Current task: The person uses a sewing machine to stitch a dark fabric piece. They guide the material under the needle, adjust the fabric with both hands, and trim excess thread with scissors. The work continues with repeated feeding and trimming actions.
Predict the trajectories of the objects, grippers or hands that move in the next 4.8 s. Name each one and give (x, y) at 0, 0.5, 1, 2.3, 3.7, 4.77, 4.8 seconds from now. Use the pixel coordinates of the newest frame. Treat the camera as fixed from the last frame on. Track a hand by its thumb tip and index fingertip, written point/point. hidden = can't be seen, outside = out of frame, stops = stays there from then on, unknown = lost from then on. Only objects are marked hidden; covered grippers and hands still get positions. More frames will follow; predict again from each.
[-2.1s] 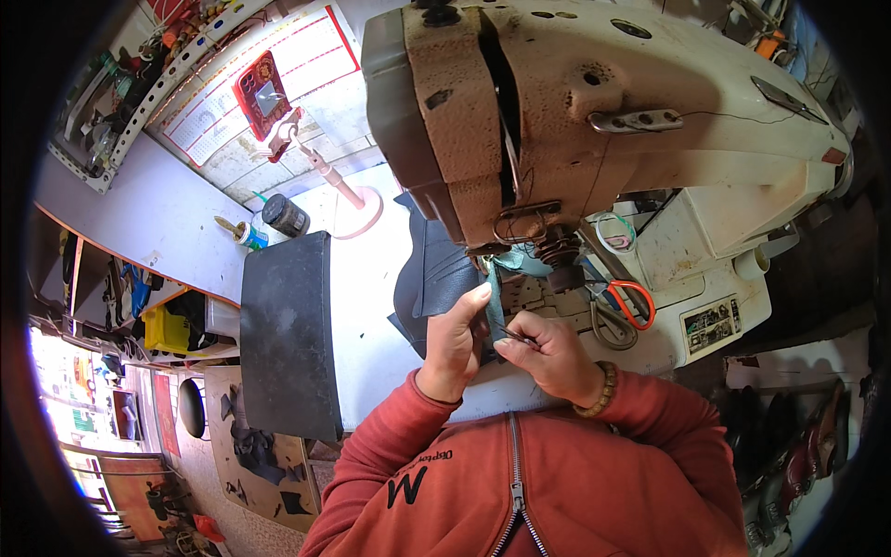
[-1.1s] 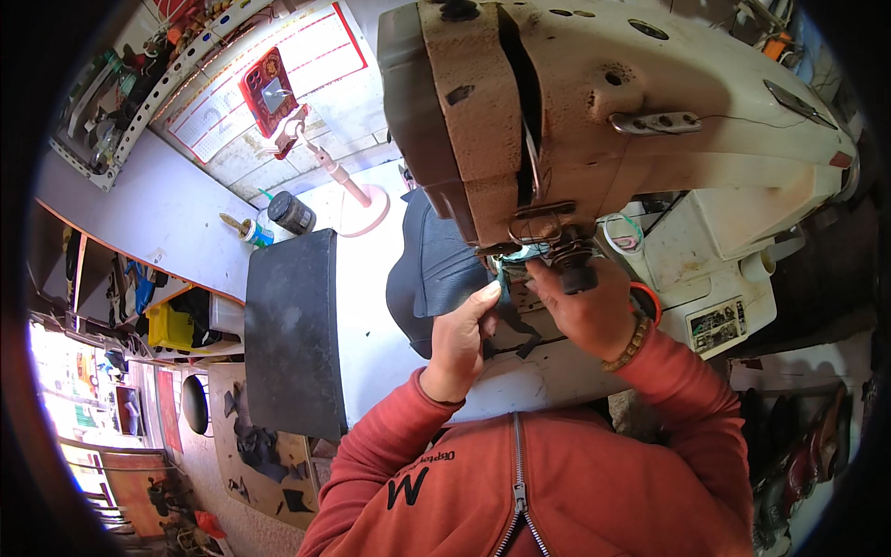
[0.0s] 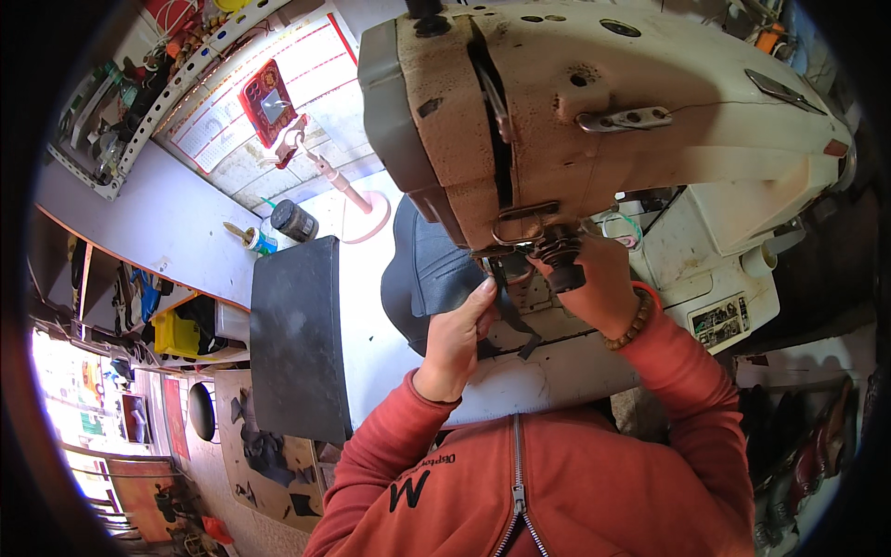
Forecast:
dark fabric shoe upper: (429, 276) (437, 281) stops
small metal thread snips: hidden (520, 285) (553, 266) hidden hidden hidden hidden
left hand: (486, 277)/(503, 287) (483, 286)/(490, 292) (488, 299)/(481, 314) (481, 288)/(486, 301) (482, 294)/(475, 311) stops
right hand: (531, 257)/(538, 250) (538, 287)/(532, 251) (542, 264)/(546, 244) (532, 294)/(527, 280) (534, 293)/(533, 279) (534, 292)/(527, 271) (534, 292)/(527, 271)

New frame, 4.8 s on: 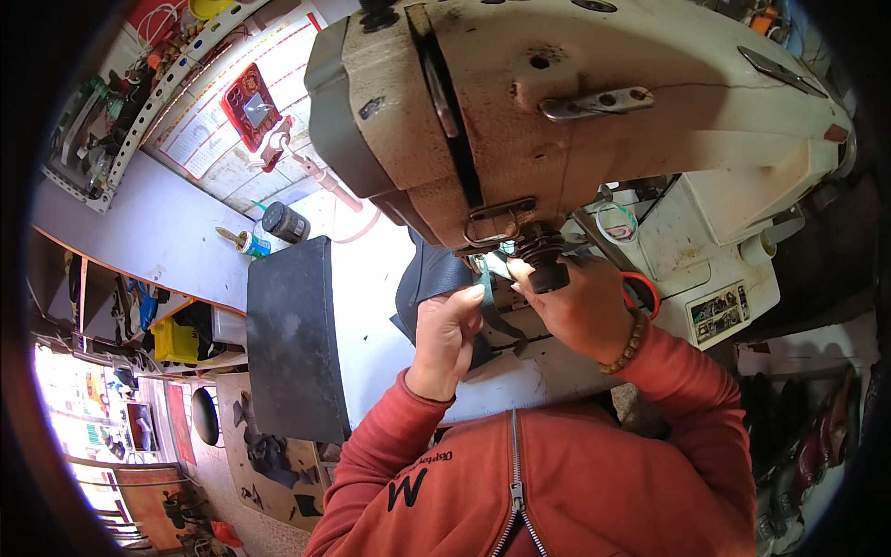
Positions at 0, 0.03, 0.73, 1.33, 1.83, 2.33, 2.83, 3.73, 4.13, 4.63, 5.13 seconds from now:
dark fabric shoe upper: (432, 280) (432, 280) (429, 277) (430, 276) (433, 277) (434, 278) (429, 272) (416, 275) (417, 276) (421, 279) (456, 320)
left hand: (473, 289)/(467, 309) (471, 288)/(465, 309) (462, 281)/(466, 295) (463, 276)/(467, 287) (472, 280)/(472, 292) (466, 277)/(457, 296) (452, 273)/(456, 284) (462, 274)/(464, 272) (459, 272)/(457, 267) (451, 273)/(460, 280) (400, 305)/(384, 293)
right hand: (525, 288)/(516, 266) (525, 287)/(516, 266) (521, 292)/(513, 271) (525, 289)/(512, 266) (526, 290)/(519, 274) (517, 292)/(511, 270) (520, 294)/(513, 277) (516, 291)/(518, 276) (524, 291)/(518, 279) (522, 296)/(527, 276) (506, 329)/(498, 312)

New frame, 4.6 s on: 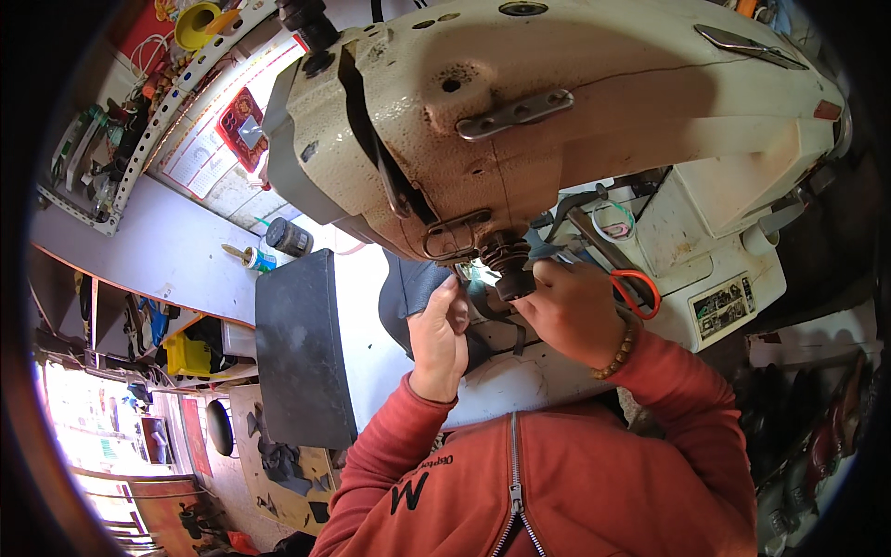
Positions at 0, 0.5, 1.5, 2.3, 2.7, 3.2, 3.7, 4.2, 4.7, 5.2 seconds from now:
dark fabric shoe upper: (415, 288) (451, 327) (460, 319) (460, 319) (491, 339) (473, 345) (479, 338) (479, 337) (473, 332) (460, 330)
teal binding strip: (477, 292) (474, 294) (482, 275) (482, 282) (482, 286) (473, 301) (471, 286) (466, 293) (451, 296) (460, 297)
small metal thread snips: hidden (507, 335) (502, 328) (467, 344) hidden hidden hidden hidden hidden (499, 351)
left hand: (445, 281)/(453, 287) (397, 314)/(381, 302) (440, 272)/(445, 249) (487, 313)/(455, 282) (479, 298)/(470, 288) (451, 309)/(465, 290) (451, 304)/(460, 291) (444, 297)/(454, 289) (452, 267)/(460, 242) (453, 251)/(460, 232)
right hand: (514, 301)/(517, 281) (500, 333)/(491, 317) (515, 325)/(501, 290) (487, 336)/(467, 302) (508, 303)/(522, 265) (508, 274)/(523, 269) (509, 275)/(521, 274) (512, 278)/(520, 275) (499, 287)/(514, 272) (478, 356)/(462, 320)

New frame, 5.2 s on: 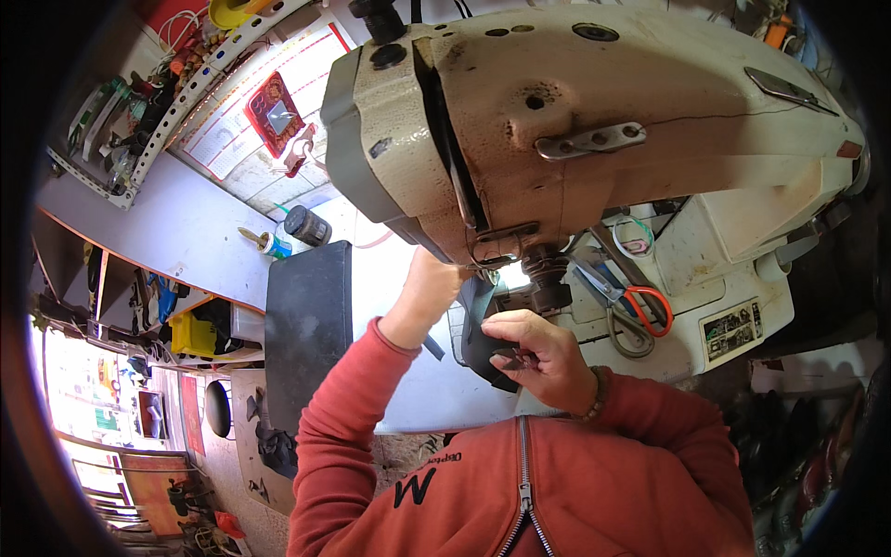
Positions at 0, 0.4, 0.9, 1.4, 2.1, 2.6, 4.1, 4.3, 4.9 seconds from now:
dark fabric shoe upper: (479, 334) (481, 356) (492, 343) (492, 342) (492, 341) (501, 348) (490, 342) (500, 351) (485, 342)
teal binding strip: (480, 301) (492, 298) (482, 306) (486, 300) (478, 300) (497, 294) (496, 286) stops
small metal thread snips: (518, 358) (495, 345) (515, 300) hidden hidden hidden hidden hidden hidden
left hand: (478, 255)/(486, 236) (481, 288)/(478, 275) (478, 285)/(482, 267) (480, 290)/(484, 280) (465, 280)/(469, 272) (479, 298)/(478, 289) (466, 309)/(487, 296) (484, 318)/(489, 294) (469, 323)/(488, 307)
right hand: (496, 361)/(484, 325) (487, 349)/(472, 322) (517, 321)/(541, 295) (531, 287)/(538, 281) stops

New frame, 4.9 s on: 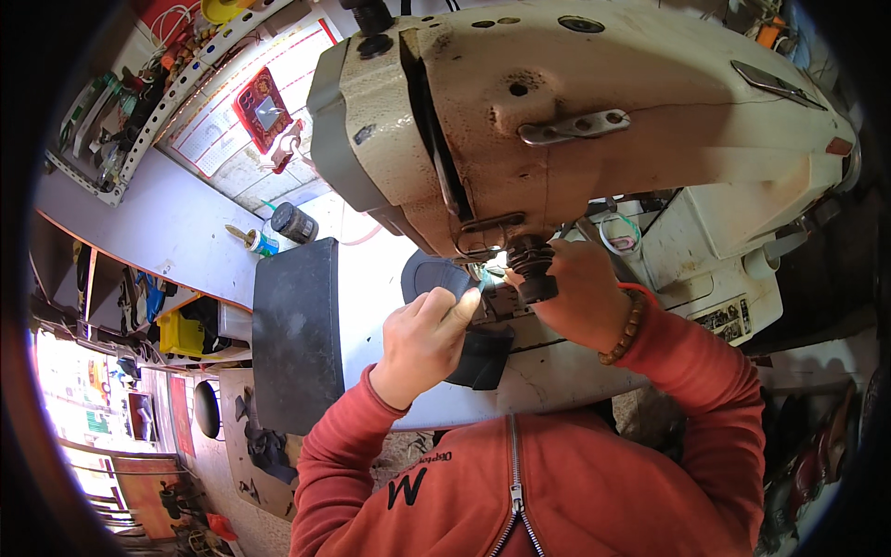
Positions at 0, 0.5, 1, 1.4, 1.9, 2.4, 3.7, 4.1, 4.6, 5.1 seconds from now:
dark fabric shoe upper: (471, 337) (467, 339) (466, 340) (469, 339) (466, 337) (437, 274) (435, 278) (437, 283) stops
teal binding strip: (486, 280) (487, 283) (486, 281) (486, 281) (486, 280) (467, 294) (488, 282) stops
left hand: (455, 318)/(474, 303) (452, 318)/(482, 296) (447, 318)/(479, 290) (450, 317)/(479, 291) (457, 315)/(473, 295) (447, 300)/(461, 286) (475, 323)/(489, 297) (460, 325)/(484, 296) (457, 324)/(479, 302) (459, 324)/(477, 303)
right hand: (521, 281)/(521, 276) (523, 280)/(525, 276) (517, 287)/(522, 281) (519, 284)/(523, 279) (522, 283)/(536, 274) (468, 354)/(456, 318) (524, 290)/(520, 279) (521, 286)/(516, 281) stops

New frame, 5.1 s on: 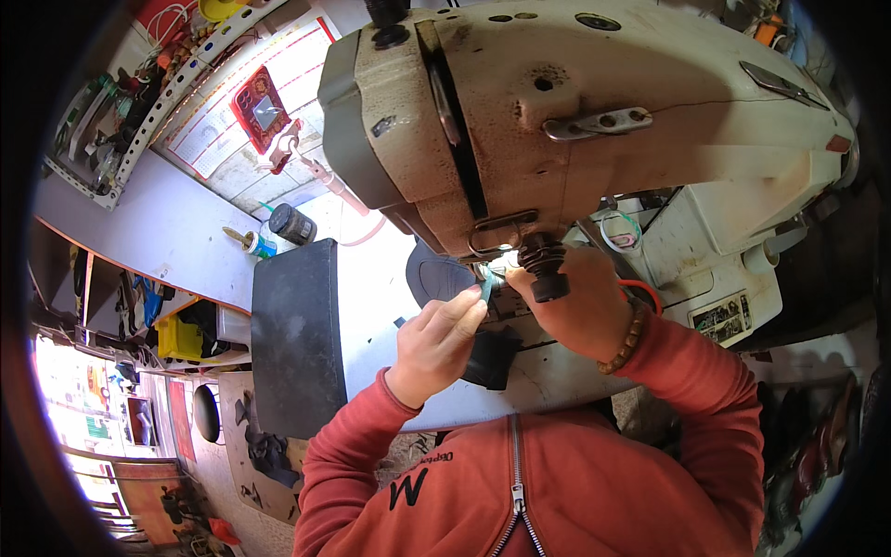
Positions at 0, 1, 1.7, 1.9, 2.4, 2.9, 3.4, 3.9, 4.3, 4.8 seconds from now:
dark fabric shoe upper: (445, 284) (478, 329) (439, 293) (438, 290) (438, 289) (437, 293) (434, 293) (442, 296) (437, 303) (461, 323)
teal binding strip: (489, 285) (481, 286) (489, 284) (489, 284) (489, 279) (491, 283) (489, 284) (481, 297) (485, 301) (496, 314)
small metal thread snips: hidden hidden (499, 273) (499, 273) (498, 272) (498, 271) (501, 294) (503, 316) (501, 302) (513, 311)
left hand: (463, 324)/(481, 302) (448, 307)/(464, 298) (464, 329)/(480, 319) (475, 326)/(479, 321) (468, 326)/(474, 322) (477, 327)/(483, 323) (472, 326)/(484, 322) (476, 339)/(473, 317) (473, 349)/(477, 333) (469, 263)/(476, 248)
right hand: (521, 284)/(519, 279) (520, 287)/(528, 286) (521, 301)/(531, 287) (519, 301)/(530, 286) (514, 283)/(530, 284) (517, 284)/(533, 285) (527, 264)/(536, 254) (483, 325)/(476, 314) (482, 313)/(483, 320) (499, 318)/(503, 305)

